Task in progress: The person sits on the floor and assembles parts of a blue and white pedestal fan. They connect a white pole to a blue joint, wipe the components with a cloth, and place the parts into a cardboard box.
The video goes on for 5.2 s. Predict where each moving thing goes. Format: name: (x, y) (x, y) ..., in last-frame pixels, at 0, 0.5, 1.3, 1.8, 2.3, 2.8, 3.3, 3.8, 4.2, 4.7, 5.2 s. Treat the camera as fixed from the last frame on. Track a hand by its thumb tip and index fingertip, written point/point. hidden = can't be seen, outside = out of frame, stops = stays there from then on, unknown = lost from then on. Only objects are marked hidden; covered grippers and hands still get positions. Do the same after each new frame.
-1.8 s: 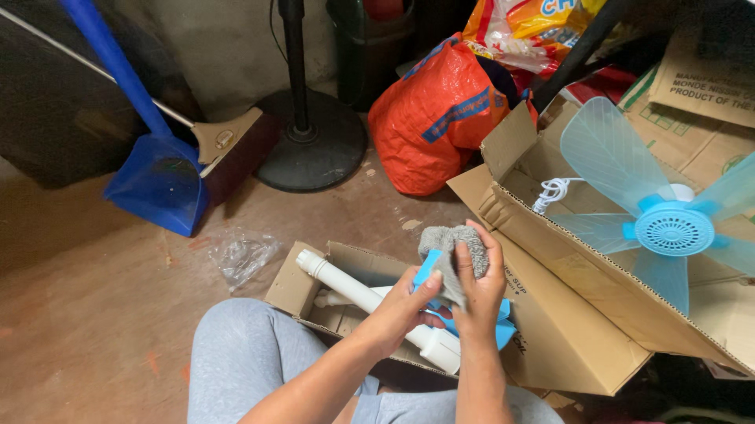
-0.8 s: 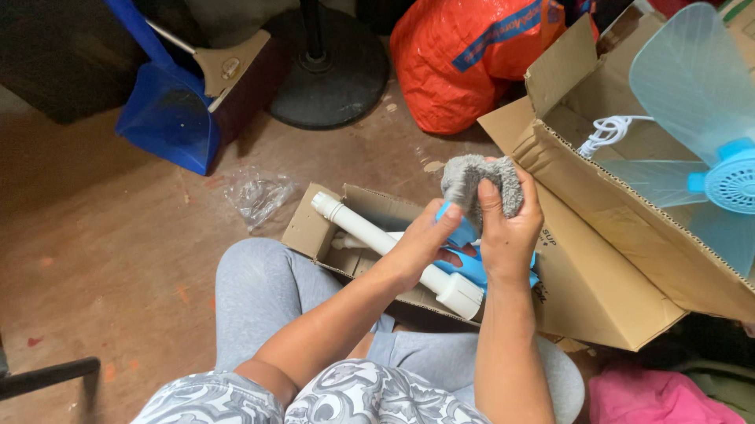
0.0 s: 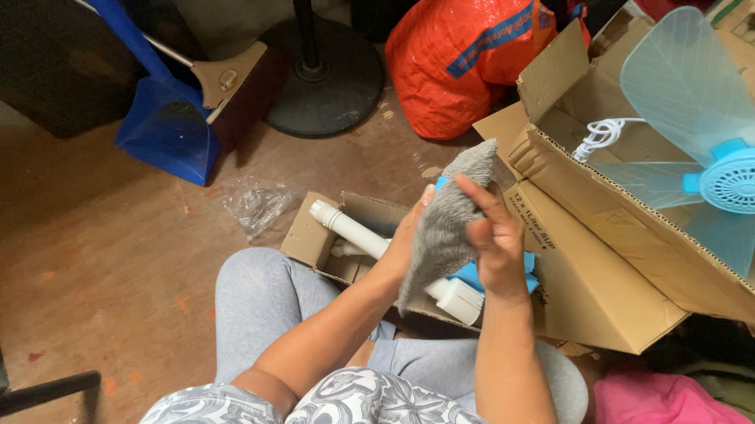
gray cloth: (446, 224) (473, 201) (492, 179) (470, 200) (450, 205) (468, 210) (455, 216) (467, 212) (449, 212) (468, 221) (454, 240)
small blue plastic joint collar: (442, 188) (458, 199) (462, 207) (458, 215) (448, 201) (505, 196) (492, 201) (501, 221) (454, 223) (440, 303) (416, 283)
left hand: (427, 190)/(458, 202) (450, 212)/(466, 217) (441, 190)/(465, 195) (439, 200)/(463, 199) (434, 197)/(458, 191) (433, 192)/(462, 185) (427, 196)/(454, 193) (439, 196)/(465, 191) (426, 197)/(455, 189) (424, 221)/(458, 212) (422, 218)/(439, 216)
right hand: (468, 220)/(467, 172) (513, 182)/(508, 166) (529, 188)/(518, 166) (469, 199)/(492, 170) (451, 220)/(471, 178) (490, 212)/(503, 177) (471, 203)/(483, 176) (495, 190)/(502, 167) (444, 222)/(472, 168) (513, 197)/(501, 176) (472, 219)/(485, 192)

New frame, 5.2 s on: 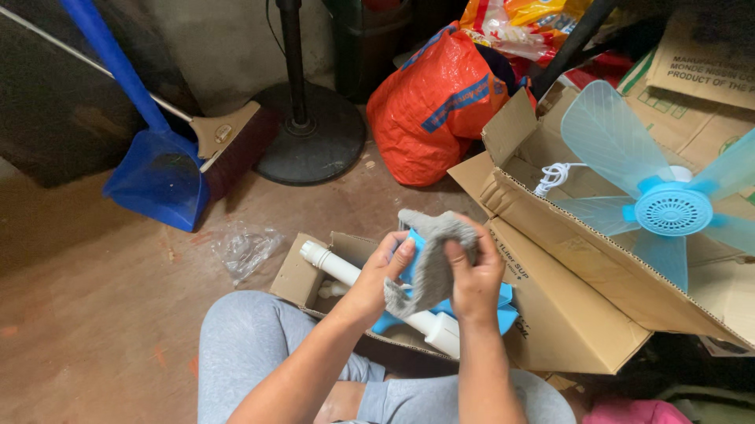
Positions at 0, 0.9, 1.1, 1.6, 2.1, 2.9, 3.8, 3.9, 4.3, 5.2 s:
gray cloth: (435, 259) (405, 271) (405, 273) (404, 276) (441, 271) (474, 174) (486, 197) (517, 182) (453, 217) (451, 232)
small blue plastic joint collar: (412, 257) (382, 313) (382, 312) (351, 302) stops
thick white pole with threaded end and socket: (380, 294) (380, 294) (380, 294) (379, 283) (399, 226) (425, 236) (445, 236) (463, 221) (450, 180) (471, 160)
left hand: (407, 242)/(421, 242) (376, 330)/(378, 304) (380, 324)/(375, 301) (375, 276)/(369, 280) (394, 241)/(397, 223) (431, 250)/(434, 219) (439, 261)/(437, 233) (435, 272)/(435, 240) (424, 260)/(427, 248) (424, 246)/(425, 216)
right hand: (448, 240)/(457, 219) (393, 271)/(399, 248) (386, 279)/(391, 256) (384, 291)/(390, 267) (460, 262)/(459, 236) (478, 180)/(515, 126) (489, 177)/(526, 136) (516, 161)/(549, 125) (463, 199)/(462, 187) (467, 232)/(481, 196)

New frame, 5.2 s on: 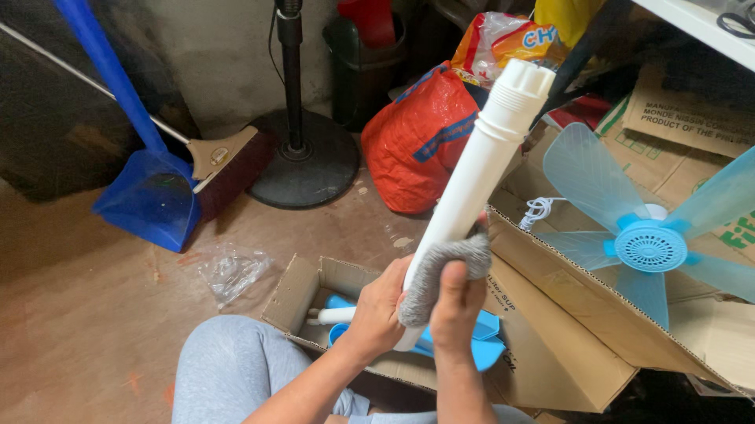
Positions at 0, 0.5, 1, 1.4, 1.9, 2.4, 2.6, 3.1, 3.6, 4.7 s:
gray cloth: (442, 271) (419, 315) (448, 315) (431, 323) (470, 269) (465, 297) (457, 302) (505, 232) (464, 256) (445, 300)
thick white pole with threaded end and socket: (462, 212) (433, 197) (438, 234) (457, 233) (464, 252) (464, 246) (454, 246) (466, 293) (453, 270) (447, 204)
left hand: (416, 283)/(417, 252) (398, 266)/(403, 245) (419, 280)/(425, 265) (420, 281)/(435, 260) (437, 318)/(436, 272) (435, 337)/(434, 271) (430, 313)/(438, 273) (431, 323)/(455, 319) (408, 304)/(436, 324) (402, 273)/(427, 266)
right hand: (458, 271)/(472, 237) (424, 305)/(432, 284) (451, 315)/(462, 299) (438, 308)/(446, 288) (475, 259)/(464, 248) (480, 287)/(468, 274) (458, 302)/(461, 273) (511, 225)/(505, 204) (480, 250)/(459, 237) (409, 337)/(432, 292)

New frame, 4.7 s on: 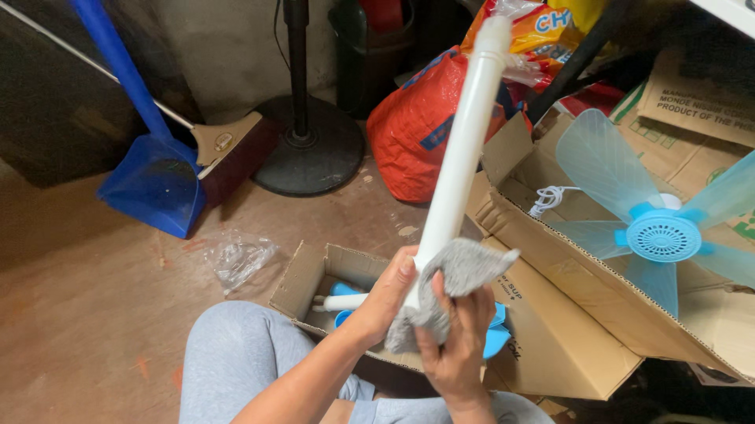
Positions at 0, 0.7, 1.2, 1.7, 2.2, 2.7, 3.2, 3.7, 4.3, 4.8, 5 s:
gray cloth: (451, 286) (442, 322) (420, 320) (443, 337) (443, 342) (564, 210) (482, 277) (464, 294) (482, 291) (481, 316) (473, 328)
thick white pole with threaded end and socket: (454, 188) (452, 186) (432, 188) (464, 201) (480, 215) (469, 252) (423, 285) (419, 294) (393, 311) (397, 334) (394, 341)
thin smooth white pole: (387, 300) (387, 300) (387, 300) (387, 300) (387, 300) (387, 300) (387, 300) (387, 300) (387, 300) (405, 293) (405, 292)
left hand: (407, 259)/(432, 252) (409, 269)/(432, 251) (421, 272)/(424, 253) (422, 297)/(430, 267) (420, 305)/(426, 276) (418, 324)/(420, 295) (416, 329)/(419, 285) (411, 328)/(422, 285) (399, 338)/(414, 302) (415, 362)/(424, 330) (417, 367)/(422, 338)
right hand: (414, 322)/(438, 277) (468, 306)/(455, 281) (429, 305)/(451, 282) (459, 291)/(440, 282) (460, 291)/(439, 282) (619, 210)/(592, 145) (463, 291)/(476, 236) (455, 297)/(462, 273) (491, 277)/(483, 274) (473, 306)/(480, 278) (462, 305)/(473, 278)

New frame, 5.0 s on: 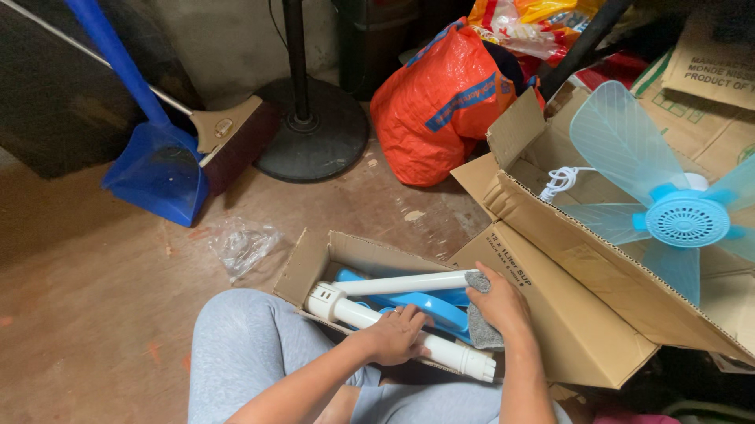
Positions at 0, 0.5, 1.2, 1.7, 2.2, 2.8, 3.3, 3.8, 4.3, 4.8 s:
gray cloth: (481, 313) (476, 304) (526, 293) (519, 271) (459, 221) (475, 195) (501, 201) (464, 226) (415, 293) (421, 322)
thin smooth white pole: (407, 283) (408, 279) (454, 269) (429, 233) (423, 283) (417, 292) (437, 282) (439, 258) (439, 247) (470, 238)
left hand: (425, 352)/(430, 323) (415, 308)/(417, 286) (415, 297)/(415, 264) (407, 281)/(411, 253) (409, 284)/(432, 280) (410, 290)/(437, 295) (400, 301)/(452, 329) (385, 316)/(418, 331) (388, 315)/(404, 316) (371, 277)/(370, 262)
right hand: (470, 289)/(481, 261) (464, 279)/(472, 263) (528, 269)/(543, 240) (584, 287)/(571, 222) (410, 269)/(410, 232) (484, 176)/(503, 139) (517, 169)/(514, 140) (472, 204)/(473, 196) (410, 286)/(421, 260) (408, 315)/(432, 284)

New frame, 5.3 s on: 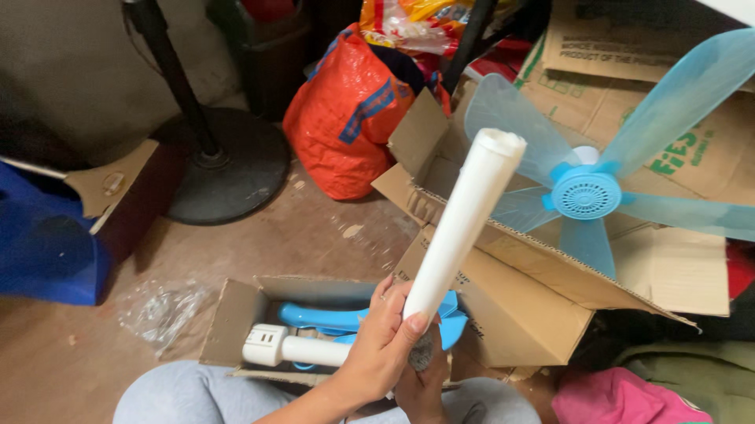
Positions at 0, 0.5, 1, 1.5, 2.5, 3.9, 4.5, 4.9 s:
gray cloth: (422, 350) (407, 388) (484, 354) (574, 281) (458, 310) (515, 215) (353, 315) (364, 328)
thin smooth white pole: (436, 271) (508, 279) (495, 295) (492, 326) (469, 271) (452, 290) (373, 254) (357, 258)
left hand: (421, 313)/(430, 296) (469, 297)/(481, 318) (459, 316)/(471, 291) (469, 360)/(485, 342) (393, 360)/(416, 360) (367, 368)/(390, 398) (331, 340)/(357, 343) (320, 312)/(317, 283)
right hand: (395, 343)/(413, 311) (414, 352)/(428, 319) (535, 367)/(539, 299) (633, 255)/(626, 196) (458, 279)/(452, 266) (540, 207)/(525, 173) (353, 306)/(357, 278) (349, 334)/(365, 301)

